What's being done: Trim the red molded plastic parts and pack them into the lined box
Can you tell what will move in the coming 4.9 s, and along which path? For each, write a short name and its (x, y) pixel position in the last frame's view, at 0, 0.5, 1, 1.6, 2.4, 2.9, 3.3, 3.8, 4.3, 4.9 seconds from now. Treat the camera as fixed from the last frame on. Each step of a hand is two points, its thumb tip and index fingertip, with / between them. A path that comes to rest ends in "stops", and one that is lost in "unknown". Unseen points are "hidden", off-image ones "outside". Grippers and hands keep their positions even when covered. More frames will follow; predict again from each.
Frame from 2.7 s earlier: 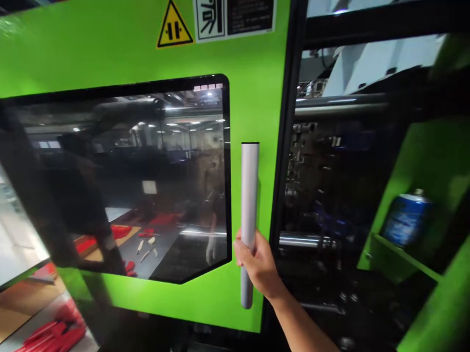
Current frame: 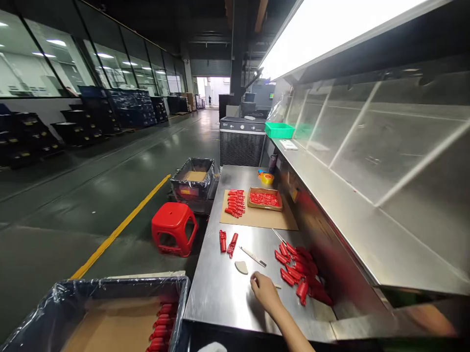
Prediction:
red molded plastic part: (232, 244) (232, 246) (226, 297) (223, 283) (213, 279) (212, 279) (214, 280) (214, 280) (216, 279) (219, 275)
white-handled cutting nippers: hidden (265, 277) (265, 277) (262, 288) (239, 280) (227, 278) (224, 280) (224, 281) (227, 280) (232, 278)
right hand: (251, 280)/(251, 282) (229, 248)/(232, 249) (237, 306)/(229, 301) (271, 306)/(271, 284) (253, 312)/(246, 281) (237, 307)/(229, 280) (240, 305)/(229, 284) (243, 308)/(234, 300) (241, 305)/(232, 281) (243, 299)/(236, 287)

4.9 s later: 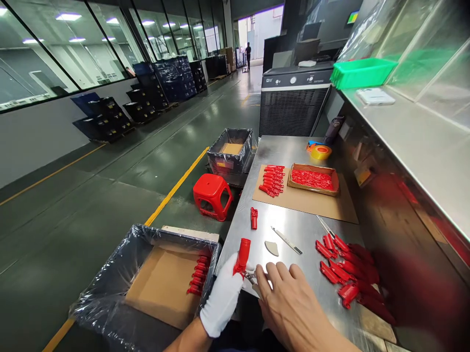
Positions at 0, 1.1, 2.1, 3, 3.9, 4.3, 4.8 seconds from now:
red molded plastic part: (242, 259) (251, 262) (248, 263) stops
white-handled cutting nippers: (253, 279) (264, 280) (260, 281) stops
left hand: (249, 271)/(254, 269) (260, 280)/(267, 273) (257, 281)/(265, 270) (259, 279)/(263, 254) (254, 275)/(264, 265) (256, 274)/(264, 266) (257, 282)/(265, 261)
right hand: (267, 288)/(260, 274) (277, 293)/(269, 269) (274, 291)/(269, 277) (274, 290)/(267, 270) stops

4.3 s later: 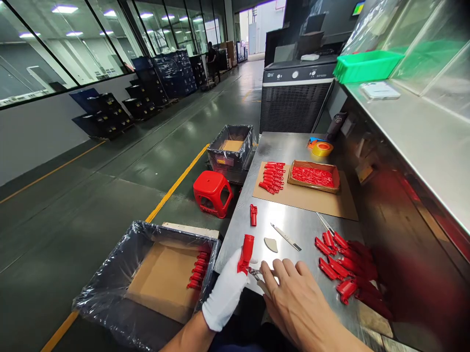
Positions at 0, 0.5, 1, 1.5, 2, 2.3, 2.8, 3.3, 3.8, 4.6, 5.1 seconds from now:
red molded plastic part: (246, 256) (246, 258) (246, 257) (246, 256) (243, 257) (245, 260) (253, 242) (253, 243) (238, 233) (251, 256) (251, 263)
white-handled cutting nippers: (258, 276) (256, 275) (256, 272) (257, 276) (264, 289) (286, 281) (309, 277) (290, 261) (281, 256) hidden hidden
slim metal trimming knife: (286, 238) (286, 238) (286, 238) (286, 238) (286, 238) (286, 238) (286, 238) (286, 238) (276, 228) (269, 246) (270, 254)
right hand: (271, 285)/(265, 268) (272, 285)/(265, 267) (271, 283)/(266, 276) (271, 284)/(265, 269) (273, 289)/(269, 280) (287, 283)/(282, 265) (300, 281)/(299, 269) (293, 271)/(292, 260) (283, 233)/(281, 233) (269, 242)/(277, 256) (270, 251)/(280, 263)

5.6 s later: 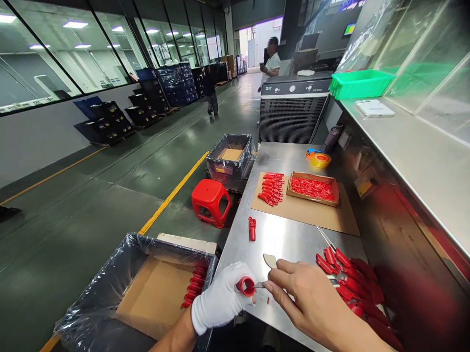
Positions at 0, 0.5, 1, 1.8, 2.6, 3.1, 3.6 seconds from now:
red molded plastic part: (246, 287) (242, 279) (246, 279) (245, 282) (243, 279) (241, 274) (244, 274)
slim metal trimming knife: (266, 286) (262, 292) (276, 279) (268, 277) (265, 280) (268, 280) (277, 268)
left hand: (257, 296)/(246, 293) (252, 285)/(247, 285) (259, 285)/(250, 286) (254, 286)/(250, 287) (253, 282)/(249, 284) (254, 275)/(248, 280) (256, 278)/(251, 280)
right hand: (269, 281)/(279, 297) (265, 285)/(276, 301) (257, 280)/(253, 287) (269, 273)/(274, 284) (267, 278)/(273, 292) (261, 282)/(268, 295) (260, 264)/(264, 276)

